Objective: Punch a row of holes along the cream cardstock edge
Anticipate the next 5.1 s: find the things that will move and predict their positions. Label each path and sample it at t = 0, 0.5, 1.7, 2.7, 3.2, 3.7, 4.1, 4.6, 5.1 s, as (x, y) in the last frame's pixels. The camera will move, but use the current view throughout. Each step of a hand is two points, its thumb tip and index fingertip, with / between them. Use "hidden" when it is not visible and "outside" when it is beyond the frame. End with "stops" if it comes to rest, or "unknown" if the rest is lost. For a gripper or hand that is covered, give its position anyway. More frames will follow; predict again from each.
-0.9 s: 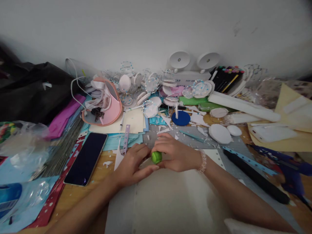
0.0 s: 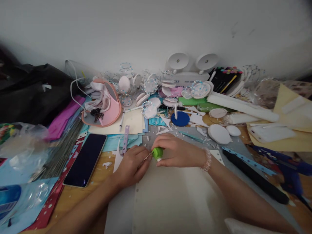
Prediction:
small green hole punch: (157, 153) (161, 145) (173, 138) (171, 134) (163, 145) (164, 144) (163, 143) (161, 146) (159, 147)
cream cardstock with punched holes: (178, 195) (178, 195) (178, 194) (175, 191) (175, 191) (174, 191) (174, 191) (173, 191) (171, 190)
thin white stick: (149, 155) (147, 158) (152, 158) (142, 148) (144, 150) (143, 150) (142, 150) (145, 152) (140, 149)
left hand: (150, 158)/(150, 163) (149, 159)/(148, 166) (147, 158)/(156, 153) (146, 150)/(148, 150) (146, 153)/(150, 151) (145, 153)/(149, 151) (145, 152)/(148, 151) (146, 154)/(151, 151) (143, 151)/(146, 148)
right hand: (157, 166)/(155, 154) (159, 154)/(159, 147) (163, 141)/(164, 144) (170, 143)/(164, 133) (164, 154)/(157, 143) (163, 153)/(157, 139) (162, 154)/(156, 138) (163, 157)/(152, 142) (158, 159)/(152, 142)

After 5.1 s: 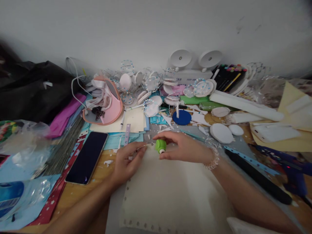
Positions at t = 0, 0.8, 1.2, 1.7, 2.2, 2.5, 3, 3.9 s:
small green hole punch: (161, 146) (159, 145) (157, 150) (156, 150) (160, 145) (167, 139) (171, 128) (162, 149)
cream cardstock with punched holes: (172, 189) (172, 187) (175, 190) (175, 190) (181, 195) (181, 196) (178, 195) (171, 192)
left hand: (144, 149)/(147, 146) (143, 148)/(147, 145) (164, 166)/(151, 150) (162, 165)/(150, 153) (156, 151)/(157, 142) (151, 149)/(153, 150) (153, 152)/(156, 153) (146, 152)/(149, 152)
right hand: (160, 157)/(153, 140) (154, 155)/(157, 148) (156, 157)/(161, 154) (159, 155)/(159, 152) (157, 157)/(160, 148) (162, 149)/(165, 141) (172, 121)/(170, 133) (161, 160)/(158, 149)

